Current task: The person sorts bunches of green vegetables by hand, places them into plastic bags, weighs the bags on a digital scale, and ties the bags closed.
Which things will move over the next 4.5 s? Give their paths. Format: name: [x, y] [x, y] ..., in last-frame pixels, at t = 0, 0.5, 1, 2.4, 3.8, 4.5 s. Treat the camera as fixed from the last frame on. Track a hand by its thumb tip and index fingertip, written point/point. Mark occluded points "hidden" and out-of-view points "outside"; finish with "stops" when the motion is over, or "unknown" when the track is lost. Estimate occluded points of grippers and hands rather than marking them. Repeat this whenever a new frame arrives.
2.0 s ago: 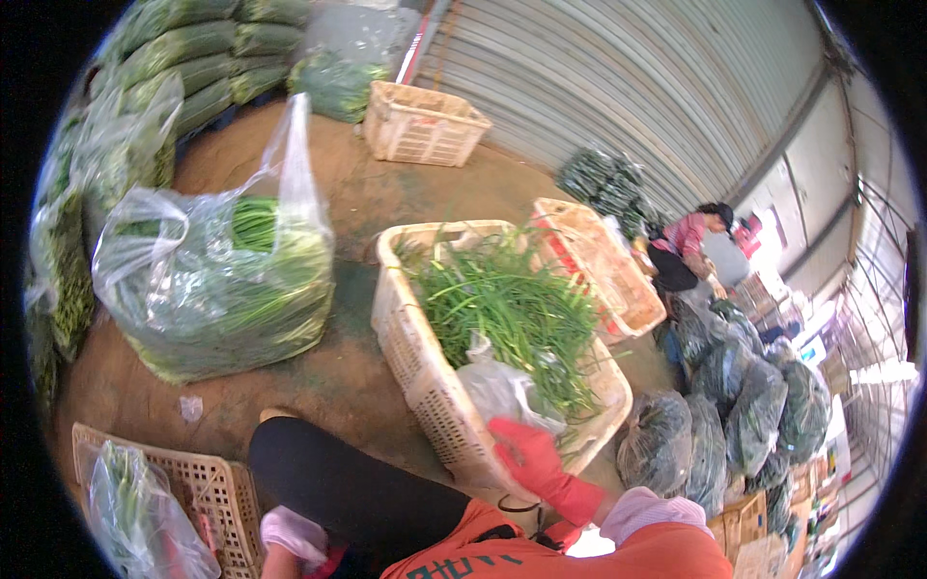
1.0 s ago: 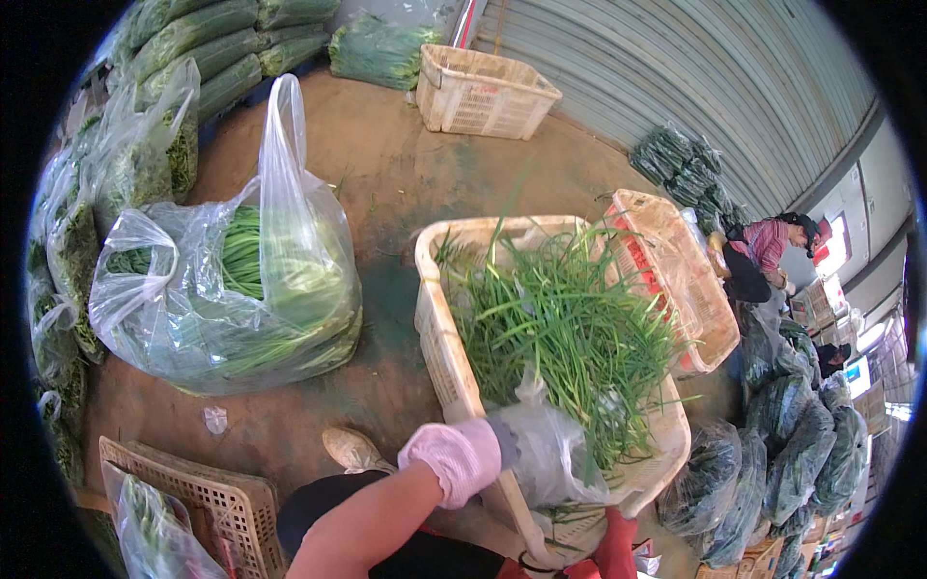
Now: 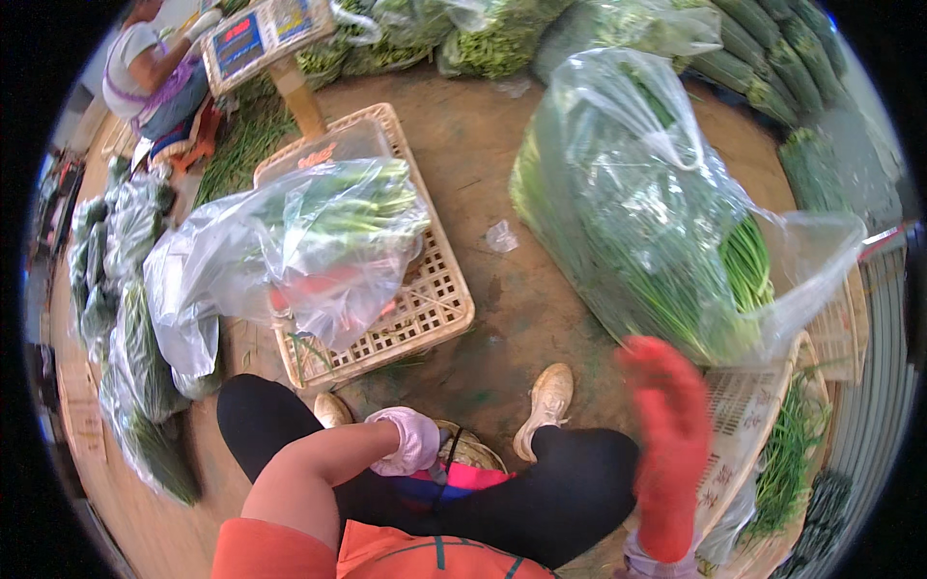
knife with orange handle: hidden hidden hidden [439, 348] [735, 197] [689, 159]
small stool with pink and blue cushion: [452, 470] [450, 463] [507, 469] [473, 429] stops
left hand: [406, 463]/[402, 459] [402, 463]/[404, 462] [498, 416]/[491, 421] [414, 375]/[411, 372] [611, 205]/[621, 194] [633, 159]/[634, 138]
right hand: [645, 410]/[659, 365] [484, 337]/[481, 307] [482, 294]/[470, 267] [438, 380]/[434, 356] [735, 213]/[733, 201] [701, 189]/[702, 188]

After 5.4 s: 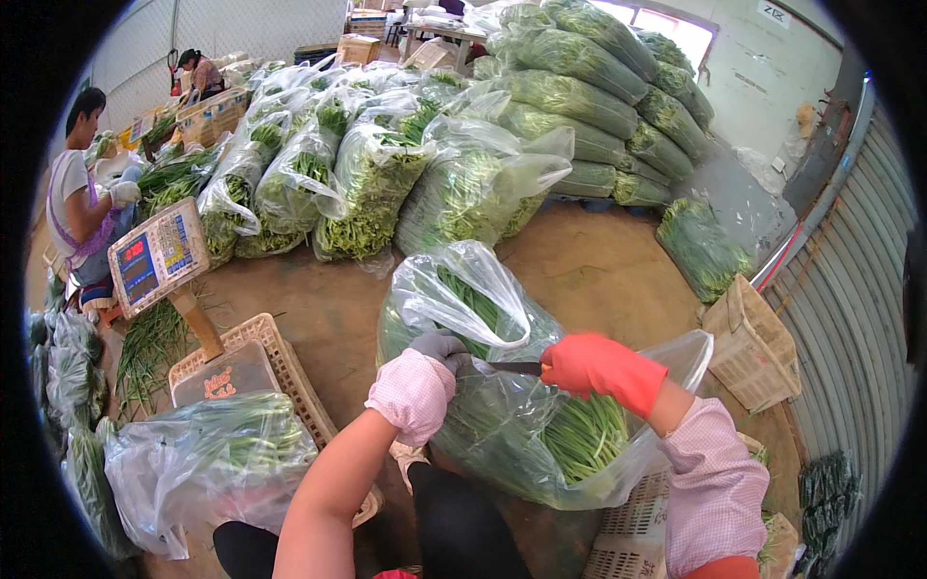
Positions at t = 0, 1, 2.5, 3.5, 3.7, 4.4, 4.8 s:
large clear plastic bag of chives: [507, 391] [508, 390] [505, 383] [505, 383] [517, 374] [483, 364] [475, 385]
knife with orange handle: [524, 368] [538, 388] [344, 478] [333, 471] stops
left hand: [464, 361]/[464, 355] [489, 396]/[483, 386] [401, 505]/[395, 478] [472, 416]/[479, 398] [453, 349]/[471, 326] [377, 292]/[394, 265] [377, 367]/[372, 364]
right hand: [552, 376]/[560, 388] [558, 401]/[562, 399] [357, 469]/[369, 423] [524, 384]/[517, 378] [507, 327]/[500, 308] [478, 248]/[489, 241] [523, 266]/[537, 262]

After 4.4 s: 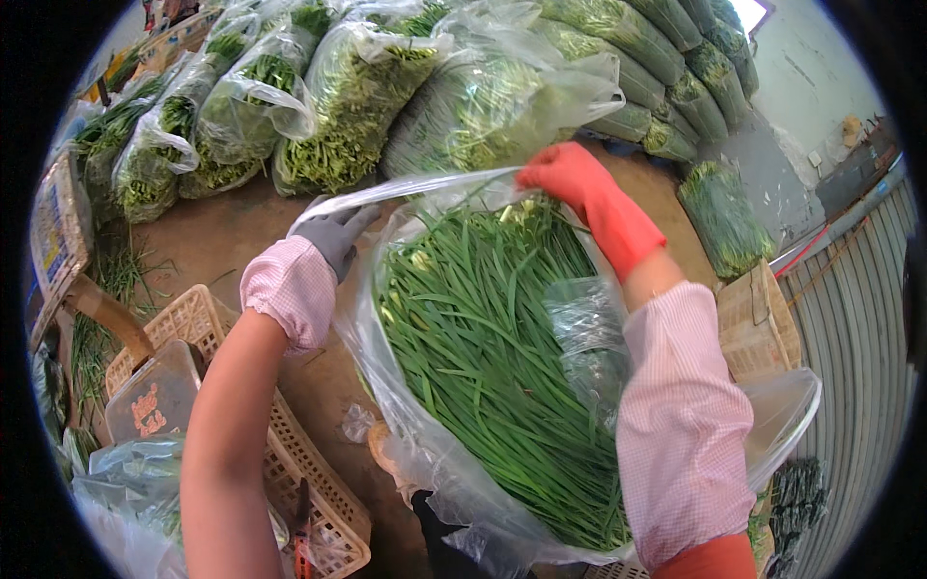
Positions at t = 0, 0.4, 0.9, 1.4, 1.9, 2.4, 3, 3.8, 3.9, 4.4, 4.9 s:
large clear plastic bag of chives: [500, 362] [480, 376] [529, 388] [540, 380] [543, 373] [585, 417] [562, 402] [543, 392] [539, 392] [536, 379] [520, 380]
left hand: [348, 255]/[376, 213] [349, 363]/[343, 355] [337, 333]/[335, 298] [613, 406]/[617, 358] [597, 422]/[600, 380] [552, 543]/[577, 512] [515, 520]/[516, 505] [465, 499]/[460, 483] [439, 464]/[434, 447] [334, 287]/[311, 268] [349, 305]/[346, 293]
right hand: [512, 195]/[525, 185] [556, 221]/[573, 217] [604, 338]/[613, 320] [639, 349]/[634, 322] [693, 463]/[692, 450] [650, 543]/[668, 519] [621, 553]/[619, 540] [689, 442]/[694, 414] [668, 413]/[684, 385] [653, 332]/[643, 326] [635, 344]/[628, 341]

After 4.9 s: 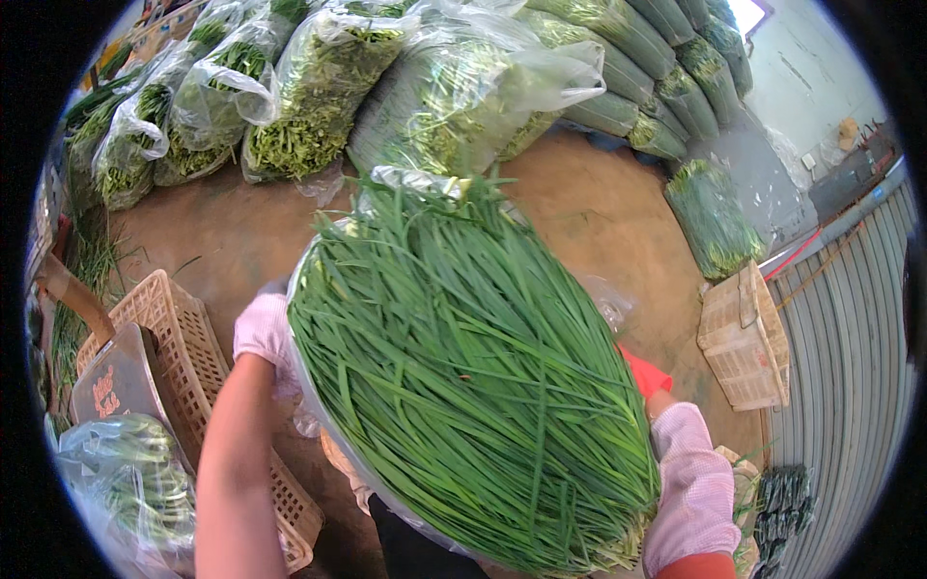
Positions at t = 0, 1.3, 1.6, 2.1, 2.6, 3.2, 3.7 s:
large clear plastic bag of chives: [471, 376] [465, 378] [457, 388] [494, 376] stops
cream plastic crate of green trimmings: [739, 507] [739, 507] [739, 507] [739, 507] outside outside outside
left hand: [293, 292]/[294, 280] [308, 239]/[290, 239] [258, 332]/[275, 323] [297, 530]/[306, 506] [467, 565]/[480, 540] [425, 536]/[426, 524] [278, 533]/[282, 509]
right hand: [604, 339]/[598, 336] [585, 359]/[583, 348] [585, 350]/[576, 358] [653, 494]/[671, 473] outside outside [596, 573]/[618, 550]

